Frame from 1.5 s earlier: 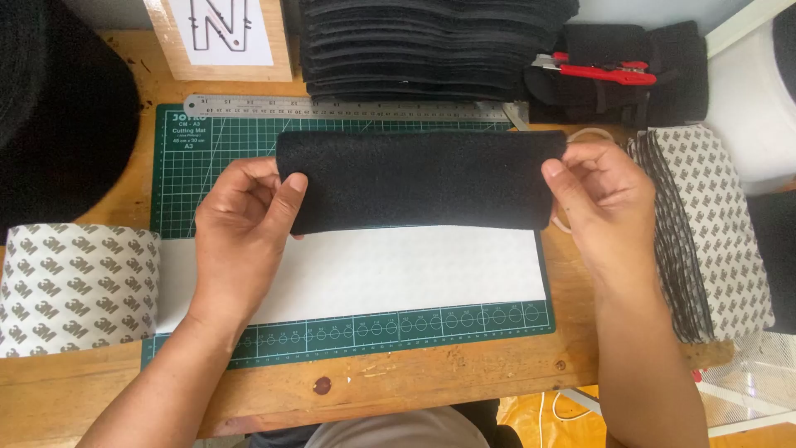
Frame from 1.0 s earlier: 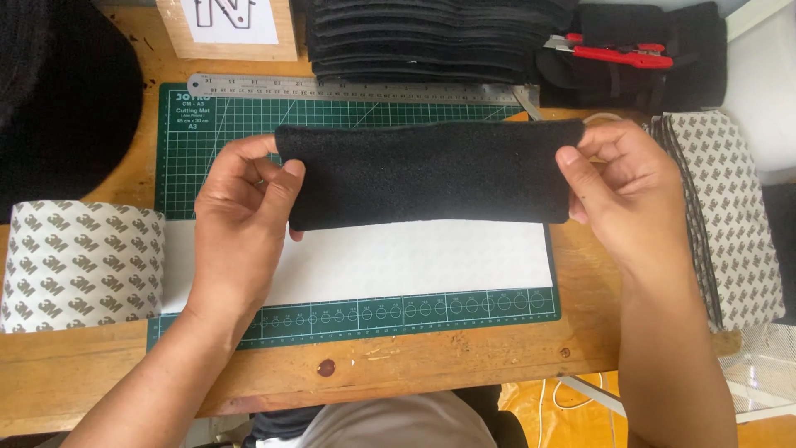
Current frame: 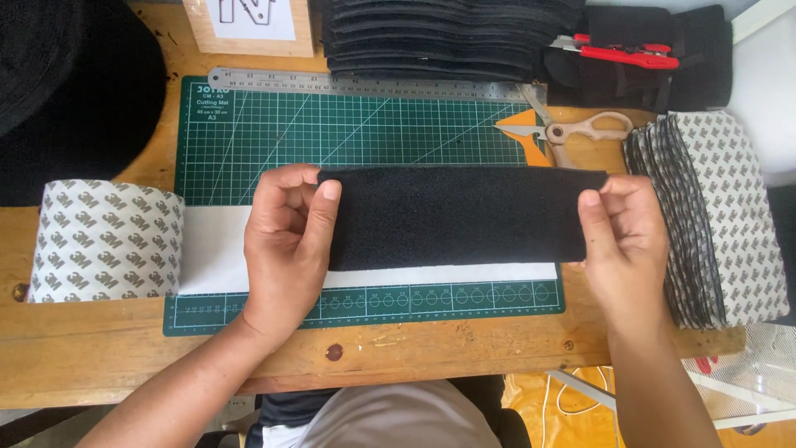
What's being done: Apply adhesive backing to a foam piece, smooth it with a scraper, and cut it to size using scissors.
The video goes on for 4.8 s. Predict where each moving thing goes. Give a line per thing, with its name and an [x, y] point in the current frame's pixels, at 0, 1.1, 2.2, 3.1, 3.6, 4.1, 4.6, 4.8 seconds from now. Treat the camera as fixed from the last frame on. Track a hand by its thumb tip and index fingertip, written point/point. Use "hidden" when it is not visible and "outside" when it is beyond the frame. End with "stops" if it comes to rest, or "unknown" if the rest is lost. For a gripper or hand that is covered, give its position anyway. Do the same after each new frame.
black rectangular foam piece: [458, 218] [441, 232] [449, 238] [442, 243] stops
left hand: [330, 191]/[318, 180] [323, 219]/[310, 193] [322, 250]/[317, 253] [334, 272]/[318, 262] [340, 273]/[327, 263] [343, 276]/[331, 256] stops
right hand: [587, 196]/[598, 196] [571, 261]/[567, 224] [574, 260]/[578, 254] [560, 266]/[558, 252] [558, 266]/[555, 254] [553, 265]/[550, 258] stops

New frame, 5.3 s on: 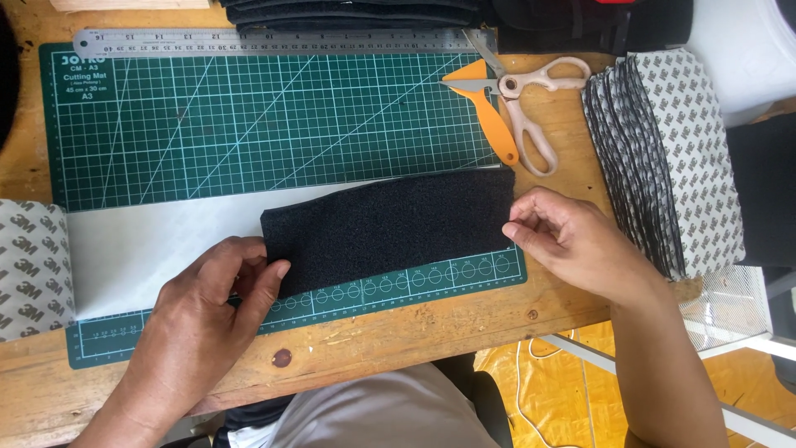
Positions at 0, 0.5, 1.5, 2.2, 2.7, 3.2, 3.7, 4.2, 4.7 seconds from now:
left hand: [280, 279]/[265, 257] [280, 273]/[265, 249] [281, 273]/[265, 250] [281, 274]/[264, 251] [283, 267]/[265, 249] stops

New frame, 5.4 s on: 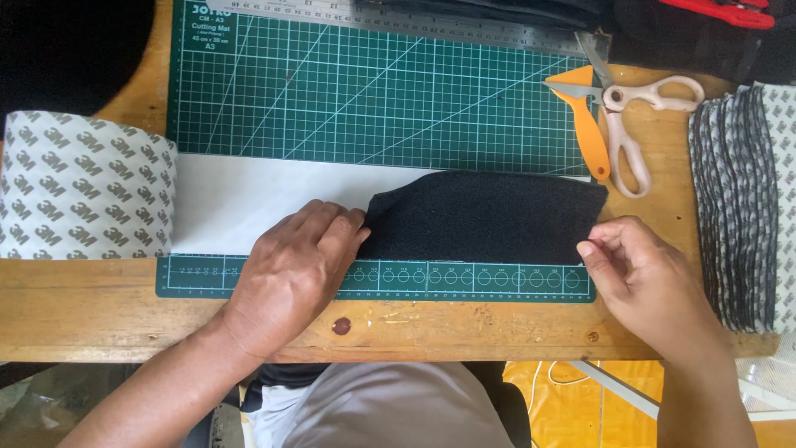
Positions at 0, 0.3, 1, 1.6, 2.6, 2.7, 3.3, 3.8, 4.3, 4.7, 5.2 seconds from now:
left hand: [366, 234]/[359, 217] [365, 235]/[359, 219] [366, 234]/[360, 220] [366, 234]/[362, 217] [366, 233]/[362, 218] [365, 233]/[361, 218] [364, 232]/[362, 221] [362, 234]/[362, 222] [348, 233]/[364, 223] stops

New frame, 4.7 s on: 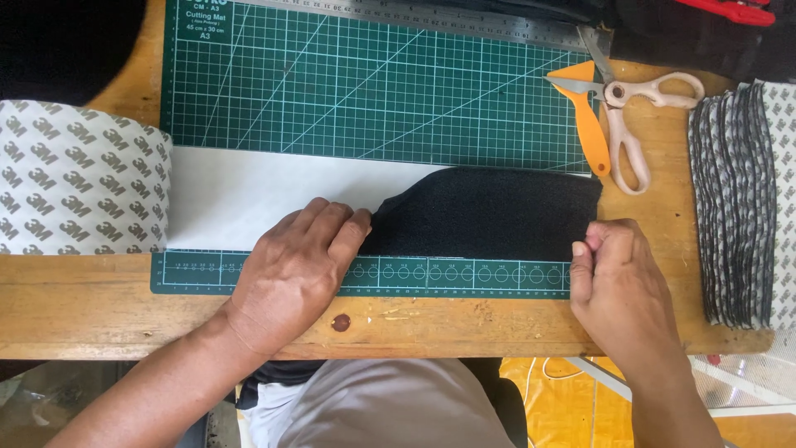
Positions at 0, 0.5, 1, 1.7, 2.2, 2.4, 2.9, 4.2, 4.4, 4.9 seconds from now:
right hand: [579, 251]/[597, 240] [581, 252]/[597, 232] [580, 254]/[598, 223] [583, 258]/[569, 225] [586, 257]/[573, 215] [581, 255]/[578, 208] [578, 255]/[578, 200] [573, 264]/[579, 191] stops

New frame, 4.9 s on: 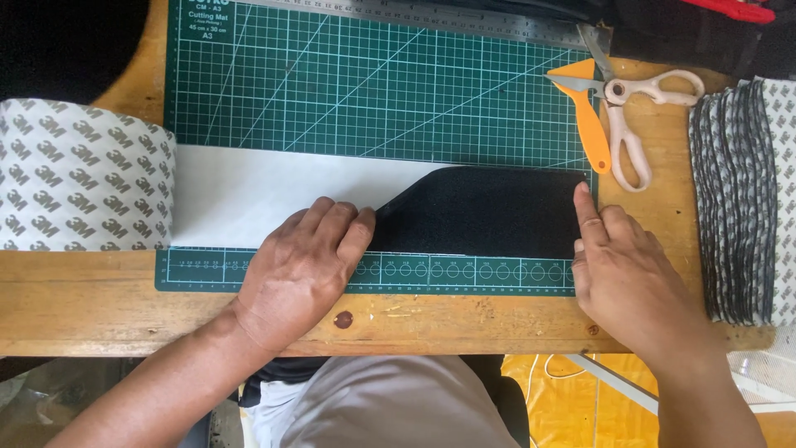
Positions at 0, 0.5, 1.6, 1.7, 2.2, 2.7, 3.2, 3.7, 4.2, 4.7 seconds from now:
right hand: [575, 255]/[579, 186] [575, 254]/[580, 186] [573, 247]/[572, 176] [565, 232]/[573, 176] [547, 230]/[575, 181] [558, 239]/[540, 188] [551, 243]/[542, 187] [532, 225]/[541, 187] [496, 249]/[448, 216] [500, 227]/[500, 201]

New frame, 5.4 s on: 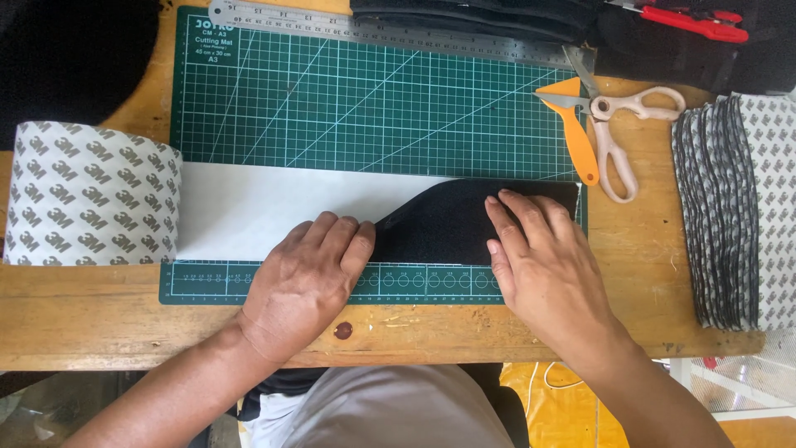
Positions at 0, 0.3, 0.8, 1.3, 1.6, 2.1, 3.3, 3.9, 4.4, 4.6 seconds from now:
left hand: [340, 243]/[367, 229] [342, 240]/[369, 228] [344, 242]/[369, 227] [342, 242]/[367, 228] [341, 240]/[365, 226] [343, 237]/[375, 213] [381, 203]/[380, 195] [365, 186]/[371, 180] [357, 195]/[378, 179] [353, 194]/[377, 182]

